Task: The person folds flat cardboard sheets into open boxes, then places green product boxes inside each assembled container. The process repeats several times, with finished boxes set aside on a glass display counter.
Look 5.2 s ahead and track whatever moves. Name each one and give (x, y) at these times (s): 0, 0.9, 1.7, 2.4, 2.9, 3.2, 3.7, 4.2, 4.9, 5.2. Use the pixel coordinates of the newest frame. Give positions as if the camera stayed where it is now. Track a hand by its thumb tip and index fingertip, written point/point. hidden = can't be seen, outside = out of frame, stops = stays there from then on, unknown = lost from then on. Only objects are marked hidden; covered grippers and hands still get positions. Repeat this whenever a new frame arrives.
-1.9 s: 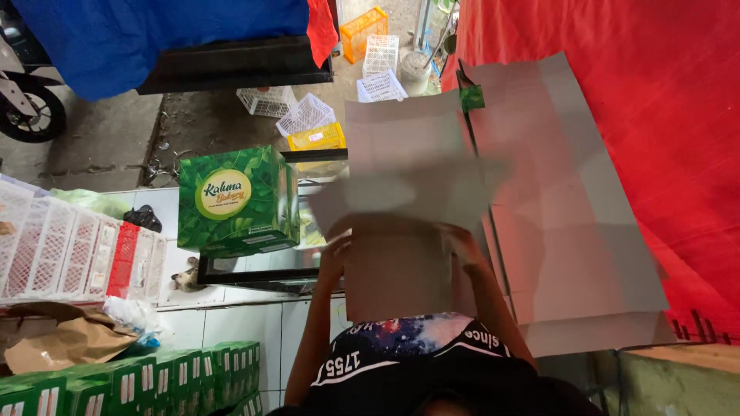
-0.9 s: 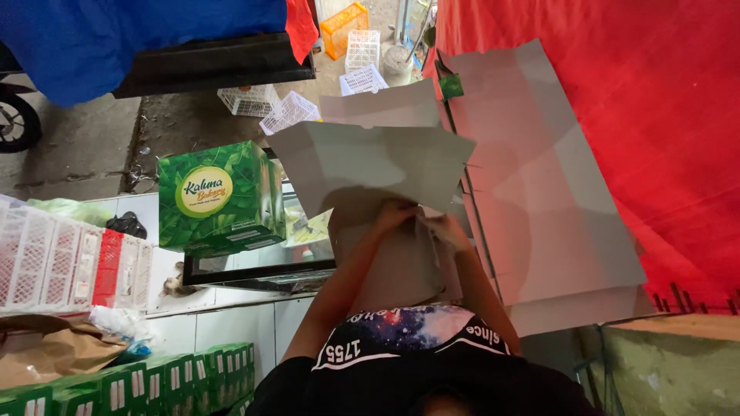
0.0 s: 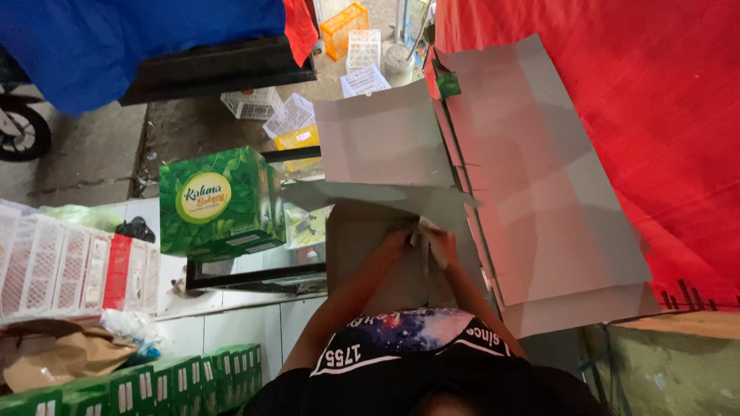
green Kaluna Bakery cardboard box: (382, 231) (374, 224) (397, 231) (408, 268) (406, 273) (410, 274) (410, 257) (405, 245) (362, 282) (374, 279)
left hand: (421, 216)/(426, 220) (322, 231)/(318, 237) (345, 242)/(344, 252) (349, 244)/(356, 246) (352, 245)/(359, 250) (354, 248)/(359, 253) (358, 245)/(357, 250) (361, 241)/(356, 246) (351, 319)/(344, 284) (334, 299)/(335, 297)
right hand: (425, 229)/(423, 231) (401, 251)/(428, 254) (371, 228)/(377, 219) (489, 260)/(496, 242) (516, 288)/(528, 265) (470, 243)/(485, 222) (487, 238)/(504, 215) (474, 205)/(473, 201) (389, 305)/(384, 292) (431, 260)/(427, 264)

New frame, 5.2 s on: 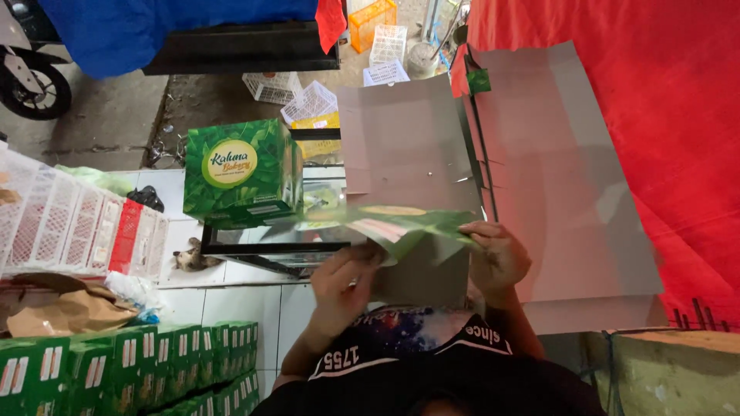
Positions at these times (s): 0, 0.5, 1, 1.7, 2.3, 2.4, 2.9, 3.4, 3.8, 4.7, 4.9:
green Kaluna Bakery cardboard box: (410, 245) (364, 218) (363, 227) (358, 238) (384, 238) (407, 237) (420, 216) (467, 239) (455, 234) (462, 245) (438, 228)
left hand: (371, 259)/(374, 256) (425, 275)/(406, 243) (422, 267)/(418, 241) (417, 272)/(419, 247) (366, 244)/(363, 232) (343, 228)/(339, 215) (376, 218)/(383, 209) (391, 230)/(401, 215) (396, 225)/(387, 221) (395, 246)/(396, 243) (381, 212)/(372, 213)
right hand: (467, 233)/(462, 238) (429, 254)/(447, 261) (432, 262)/(460, 271) (434, 289)/(438, 274) (458, 265)/(466, 251) (507, 245)/(502, 233) (439, 212)/(444, 206) (459, 226)/(441, 208) (453, 232)/(439, 222) (435, 228)/(431, 216) (433, 226)/(434, 214)

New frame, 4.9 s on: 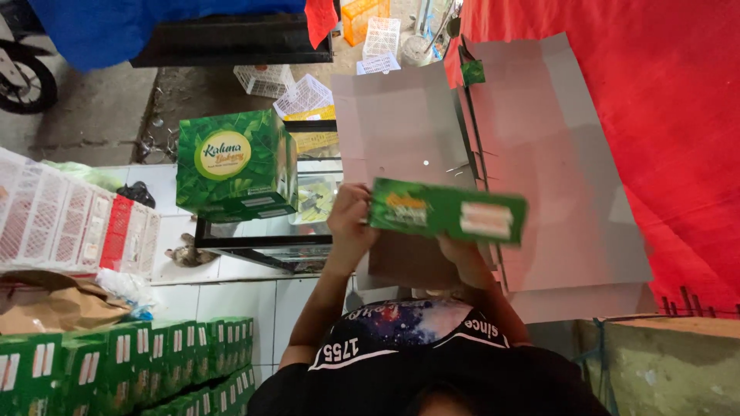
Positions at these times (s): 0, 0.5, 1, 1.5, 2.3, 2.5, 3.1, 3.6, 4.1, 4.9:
green Kaluna Bakery cardboard box: (437, 225) (406, 208) (406, 238) (407, 199) (413, 193) (408, 192) (413, 191) (244, 151) (230, 145) (230, 145)
green Kaluna Bakery cardboard box: (405, 159) (405, 159) (405, 159) (405, 159) (405, 159) (405, 159) (405, 159) (405, 159) (405, 159) (412, 173)
left hand: (380, 209)/(371, 211) (352, 199)/(353, 190) (338, 235)/(340, 229) (361, 220)/(351, 197) (374, 235)/(361, 213) (362, 245)/(344, 226) (375, 222)/(366, 199) (208, 209)/(190, 194) (175, 216)/(166, 205) (370, 261)/(348, 241)
right hand: (431, 223)/(432, 212) (443, 204)/(443, 196) (461, 219)/(448, 220) (433, 201)/(454, 189) (392, 234)/(387, 207) (392, 242)/(382, 210) (443, 198)/(461, 185) (317, 166)/(321, 132) (323, 180)/(324, 162) (455, 228)/(483, 205)

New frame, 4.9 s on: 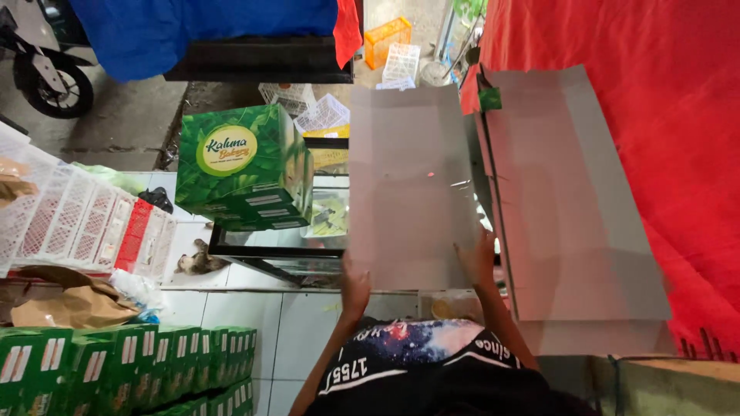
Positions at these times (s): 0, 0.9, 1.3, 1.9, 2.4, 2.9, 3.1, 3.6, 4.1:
green Kaluna Bakery cardboard box: (410, 185) (413, 180) (402, 185) (403, 185) (393, 185) (391, 183) (395, 186) (397, 185) (386, 187)
left hand: (368, 271)/(348, 250) (388, 252)/(384, 250) (356, 251)/(349, 251) (416, 284)/(401, 252) (408, 273)/(409, 256) (402, 283)/(413, 257) (407, 285)/(418, 261) (409, 285)/(419, 259) (414, 278)/(412, 268)
right hand: (456, 244)/(486, 222) (455, 251)/(451, 246) (455, 242)/(462, 242) (445, 249)/(451, 260) (426, 270)/(423, 264) (423, 265)/(423, 262) (425, 271)/(427, 272) (425, 267)/(434, 269) (418, 265)/(424, 257)

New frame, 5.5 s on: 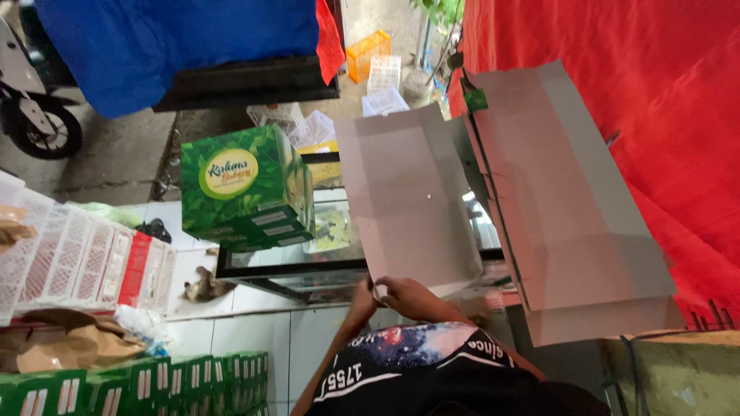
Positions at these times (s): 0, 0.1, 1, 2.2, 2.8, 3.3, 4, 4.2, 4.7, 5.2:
green Kaluna Bakery cardboard box: (407, 202) (413, 202) (414, 213) (410, 205) (413, 207) (409, 222) (399, 220) (405, 226) (419, 274) (413, 219)
left hand: (383, 285)/(382, 277) (384, 291)/(385, 284) (390, 299)/(389, 302) (382, 284)/(374, 278) (380, 281)/(378, 277) (374, 269)/(358, 271) (376, 223)/(369, 219) (368, 226)/(371, 226) (370, 248)/(372, 243) (439, 221)/(428, 225)
right hand: (384, 302)/(377, 284) (388, 307)/(379, 285) (396, 302)/(396, 295) (384, 278)/(379, 273) (384, 291)/(381, 282) (454, 229)/(462, 224) (431, 230)/(430, 212) (438, 217)/(436, 216) (456, 247)/(451, 242) (450, 241)/(449, 232)

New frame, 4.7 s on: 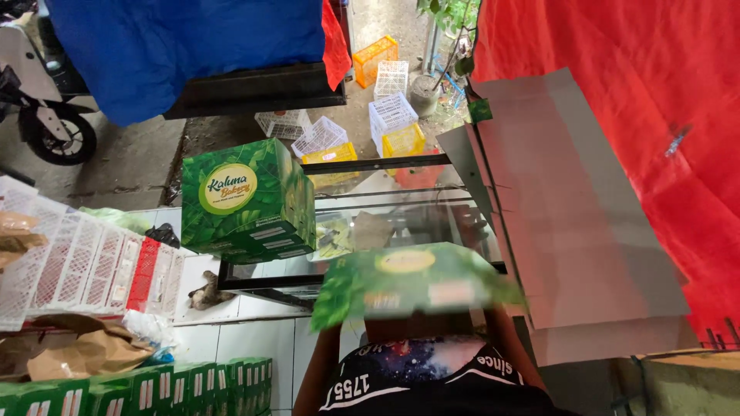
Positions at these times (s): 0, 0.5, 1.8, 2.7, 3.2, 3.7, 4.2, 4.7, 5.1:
green Kaluna Bakery cardboard box: (413, 289) (407, 230) (402, 241) (395, 243) (402, 260) (406, 250) (400, 252) (427, 264) (428, 270)
left hand: (362, 262)/(365, 256) (434, 233)/(423, 236) (449, 245)/(443, 235) (434, 244)/(435, 239) (427, 241)/(426, 234) (386, 234)/(381, 229) (356, 255)/(354, 246) (378, 272)/(377, 268) (376, 266)/(377, 268)
right hand: (452, 261)/(447, 255) (446, 253)/(444, 244) (448, 253)/(443, 246) (439, 247)/(445, 236) (443, 241)/(449, 236) (443, 251)/(445, 252) (442, 278)/(470, 289) (392, 278)/(406, 279) (428, 295)/(438, 291)

